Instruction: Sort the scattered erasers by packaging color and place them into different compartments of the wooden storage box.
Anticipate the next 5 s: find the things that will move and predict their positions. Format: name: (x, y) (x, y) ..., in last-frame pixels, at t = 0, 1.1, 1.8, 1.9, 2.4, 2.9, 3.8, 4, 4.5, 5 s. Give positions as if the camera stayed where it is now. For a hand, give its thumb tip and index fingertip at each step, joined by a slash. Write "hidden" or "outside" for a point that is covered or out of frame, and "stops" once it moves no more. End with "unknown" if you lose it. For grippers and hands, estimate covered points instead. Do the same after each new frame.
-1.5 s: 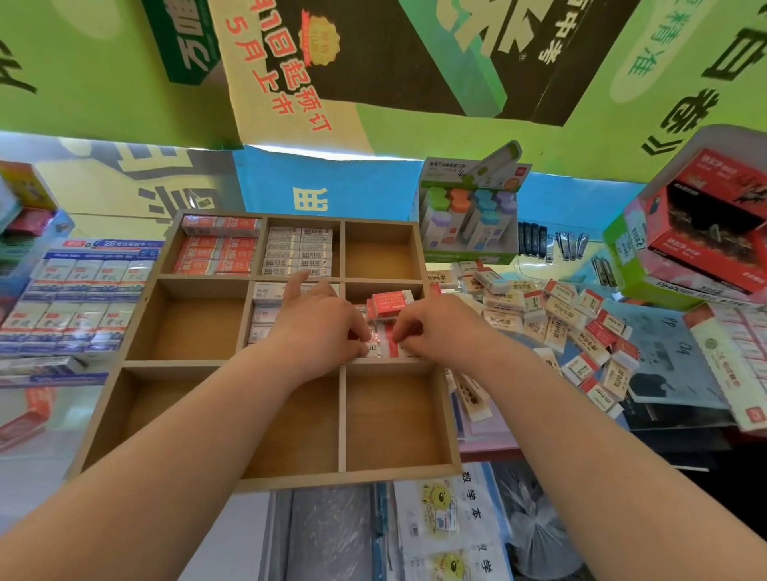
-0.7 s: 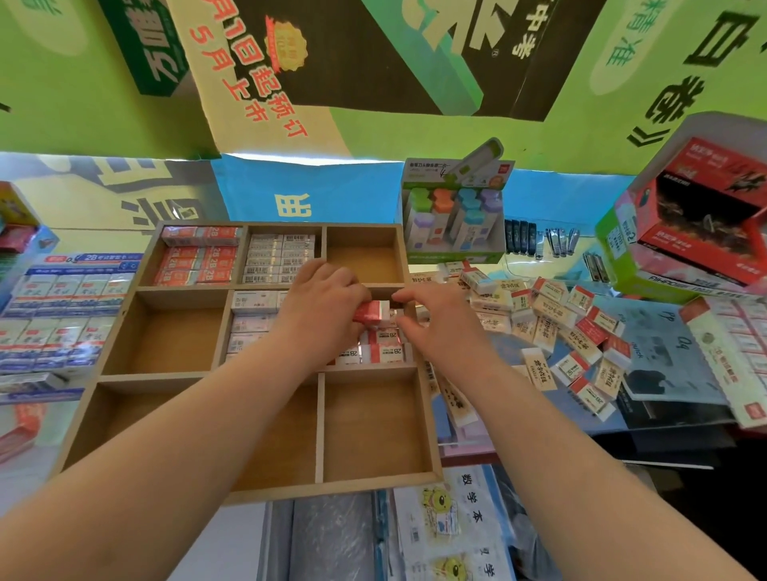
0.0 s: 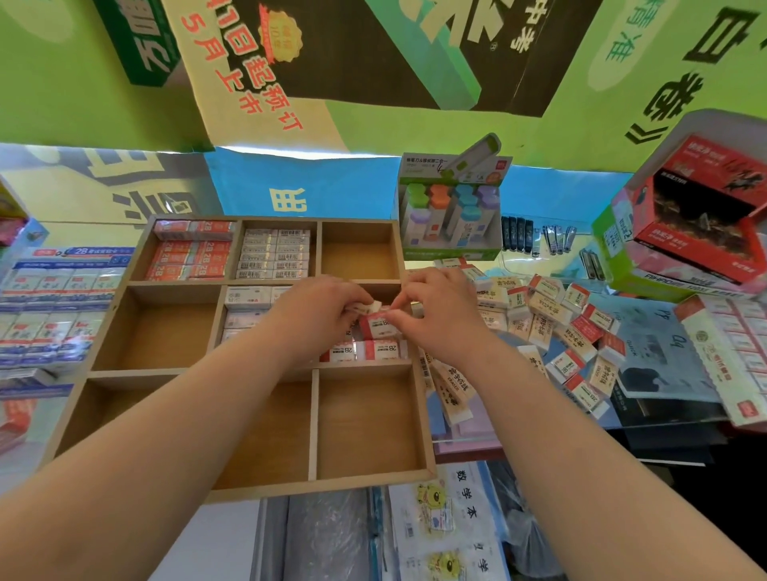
red and white eraser: (364, 308) (347, 322) (348, 328) (351, 330) (350, 333) (343, 332) stops
red and white eraser: (584, 393) (584, 393) (584, 393) (584, 393) (584, 393) (584, 393) (567, 381) (530, 344) (350, 293) (345, 306)
red and white eraser: (564, 365) (564, 365) (564, 365) (564, 365) (564, 365) (564, 365) (552, 364) (550, 364) (492, 290) (386, 303)
left hand: (364, 304)/(376, 293) (347, 323)/(369, 299) (360, 331)/(371, 301) (363, 326)/(372, 300) (355, 319)/(365, 299) (475, 320)/(476, 304) (544, 418)/(549, 381) (521, 356)/(519, 334) (349, 298)/(343, 272) (348, 307)/(347, 279)
right hand: (378, 308)/(386, 308) (374, 303)/(364, 300) (383, 310)/(364, 293) (381, 316)/(370, 303) (380, 320)/(372, 311) (577, 341)/(566, 324) (577, 364)/(545, 338) (543, 367)/(525, 340) (469, 305)/(480, 278) (368, 283)/(385, 283)

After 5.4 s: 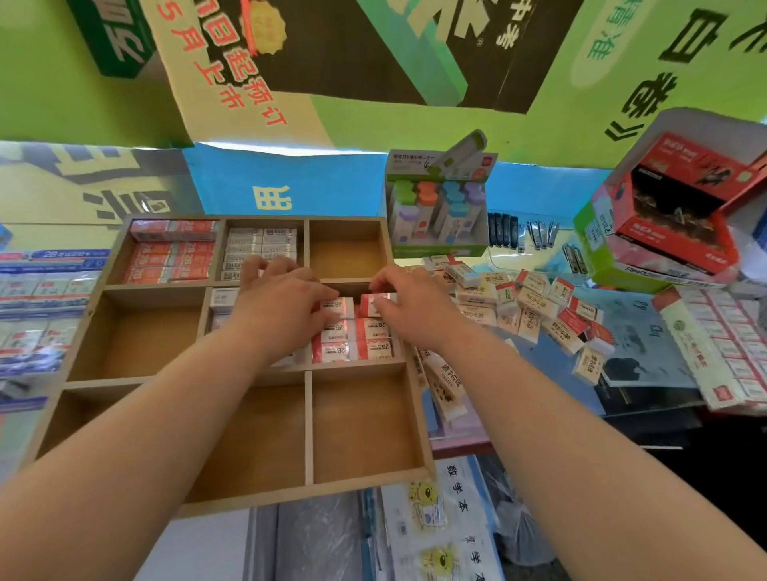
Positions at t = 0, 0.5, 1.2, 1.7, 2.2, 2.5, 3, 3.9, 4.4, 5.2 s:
bunch of red and white erasers: hidden hidden hidden hidden hidden hidden (575, 329) (567, 328) (584, 305) (337, 255)
bunch of red and white erasers: (602, 339) (602, 339) (602, 339) (602, 339) (602, 339) (602, 339) (602, 333) (585, 311) (611, 313) (418, 273)
left hand: (345, 301)/(342, 277) (341, 296)/(339, 274) (338, 292)/(341, 285) (337, 296)/(339, 278) (341, 307)/(341, 288) (435, 293)/(434, 284) (549, 336)/(549, 328) (572, 334)/(562, 315) (594, 311)/(588, 299) (343, 262)/(332, 226)
right hand: (370, 293)/(365, 288) (357, 302)/(353, 280) (373, 295)/(374, 292) (376, 296)/(357, 289) (382, 293)/(361, 287) (525, 299)/(511, 282) (586, 334)/(589, 311) (571, 317)/(576, 294) (585, 312)/(595, 304) (401, 269)/(411, 259)

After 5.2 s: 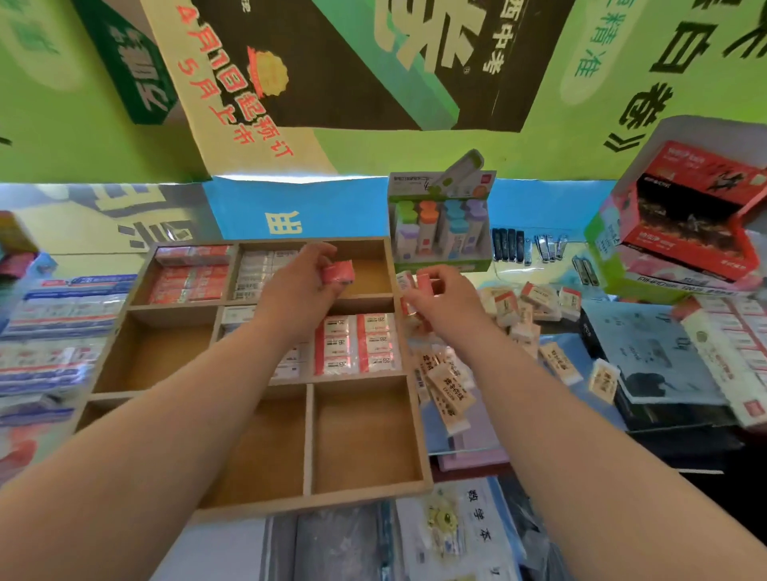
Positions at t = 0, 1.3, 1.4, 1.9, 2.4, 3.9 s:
bunch of red and white erasers: (338, 273) (142, 357) (135, 372) (146, 374) (157, 368) (134, 383)
bunch of red and white erasers: (415, 287) (329, 278) (245, 308) (185, 348) (195, 333) (164, 341)
left hand: (344, 279)/(334, 246) (156, 360)/(154, 353) (143, 372)/(152, 363) (141, 358)/(168, 329) (162, 339)/(182, 333) (123, 355)/(169, 329)
right hand: (399, 284)/(410, 274) (329, 279)/(335, 260) (240, 313)/(242, 288) (185, 357)/(181, 321) (194, 343)/(191, 314) (163, 351)/(163, 316)

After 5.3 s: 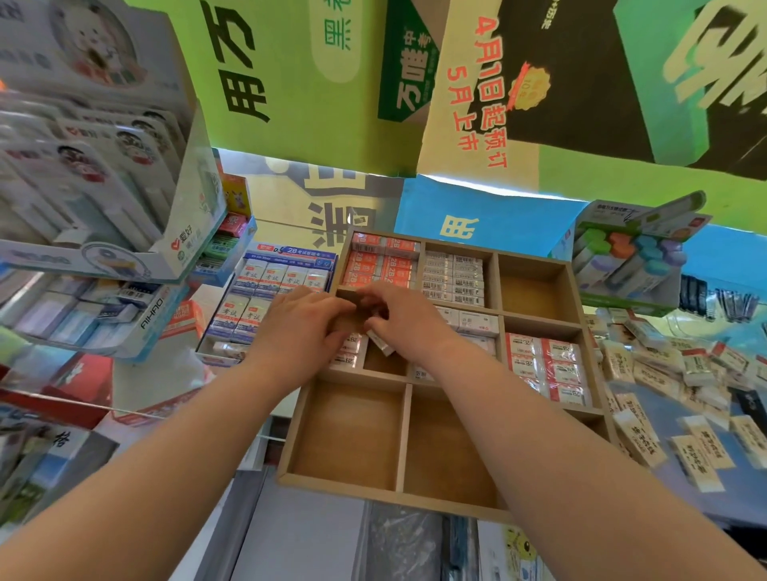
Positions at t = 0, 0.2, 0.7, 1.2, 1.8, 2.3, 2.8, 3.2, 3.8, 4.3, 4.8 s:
bunch of red and white erasers: (381, 339) (386, 335) (367, 327) (357, 337) (369, 329) (369, 329) (369, 329) (369, 329) (369, 329) (369, 329) hidden
red and white eraser: hidden hidden hidden hidden hidden hidden (725, 382) (720, 388) (709, 397) (722, 404) (382, 371)
red and white eraser: hidden hidden hidden hidden outside (729, 360) outside (752, 371) outside (763, 395) (606, 351)
left hand: (351, 315)/(359, 292) (379, 315)/(396, 299) (377, 318)/(382, 310) (355, 329)/(390, 309) (658, 400)/(670, 395) (667, 378)/(725, 347) (713, 382)/(711, 333) (700, 389)/(703, 341) (690, 398)/(709, 354) (687, 407)/(728, 357) (377, 376)/(381, 321)
right hand: (366, 314)/(349, 285) (397, 298)/(376, 285) (416, 320)/(394, 310) (440, 319)/(415, 309) (748, 417)/(732, 401) (749, 373)/(737, 346) outside/(759, 360) (758, 383)/(731, 350) outside (758, 406)/(752, 388) (588, 372)/(605, 365)

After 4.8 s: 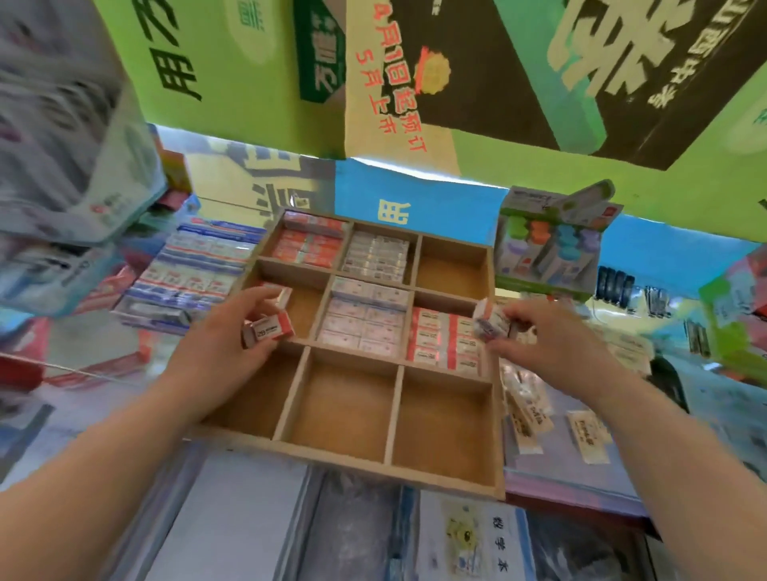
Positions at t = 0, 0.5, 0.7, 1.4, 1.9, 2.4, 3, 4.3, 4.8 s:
red and white eraser: (270, 327) (261, 305) (278, 306) (283, 319) (293, 321) (293, 330) stops
red and white eraser: (491, 320) (329, 293) (333, 300) (341, 307) (343, 306) (343, 306) (332, 300) (342, 309) (345, 308)
red and white eraser: hidden hidden hidden hidden hidden hidden (312, 299) (289, 306) (301, 310)
left hand: (276, 337)/(283, 285) (293, 316)/(297, 308) (304, 320)/(309, 293) (286, 318)/(309, 306) (299, 331)/(303, 321) (295, 327)/(307, 328) (325, 313)/(338, 283) (295, 292)/(277, 276) (302, 313)/(316, 287)
right hand: (476, 341)/(488, 333) (315, 305)/(326, 287) (322, 313)/(332, 287) (331, 319)/(340, 287) (331, 318)/(339, 287) (332, 318)/(339, 285) (319, 315)/(322, 283) (334, 317)/(341, 285) (336, 315)/(345, 285)

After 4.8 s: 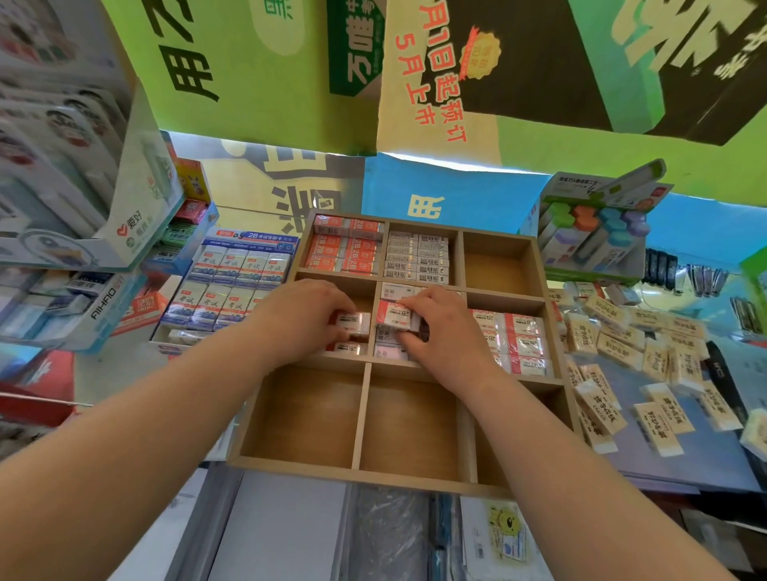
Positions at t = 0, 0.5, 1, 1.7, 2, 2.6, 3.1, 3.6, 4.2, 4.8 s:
red and white eraser: (397, 316) (396, 314) (396, 314) (395, 316) (345, 297) (351, 311) (352, 305) (352, 302) (344, 300) (341, 307)
left hand: (353, 325)/(361, 296) (352, 327)/(365, 306) (349, 321)/(362, 285) (390, 316)/(399, 270) (351, 298)/(349, 268) (355, 302)/(365, 278) (348, 306)/(359, 274) (343, 299)/(353, 270) (328, 287)/(336, 271) (323, 309)/(339, 291)
right hand: (389, 325)/(392, 292) (386, 327)/(394, 290) (386, 327)/(394, 291) (384, 331)/(387, 297) (380, 330)/(383, 287) (392, 331)/(386, 307) (394, 331)/(384, 308) (398, 329)/(390, 304) (345, 295)/(340, 278) (348, 293)/(347, 293)

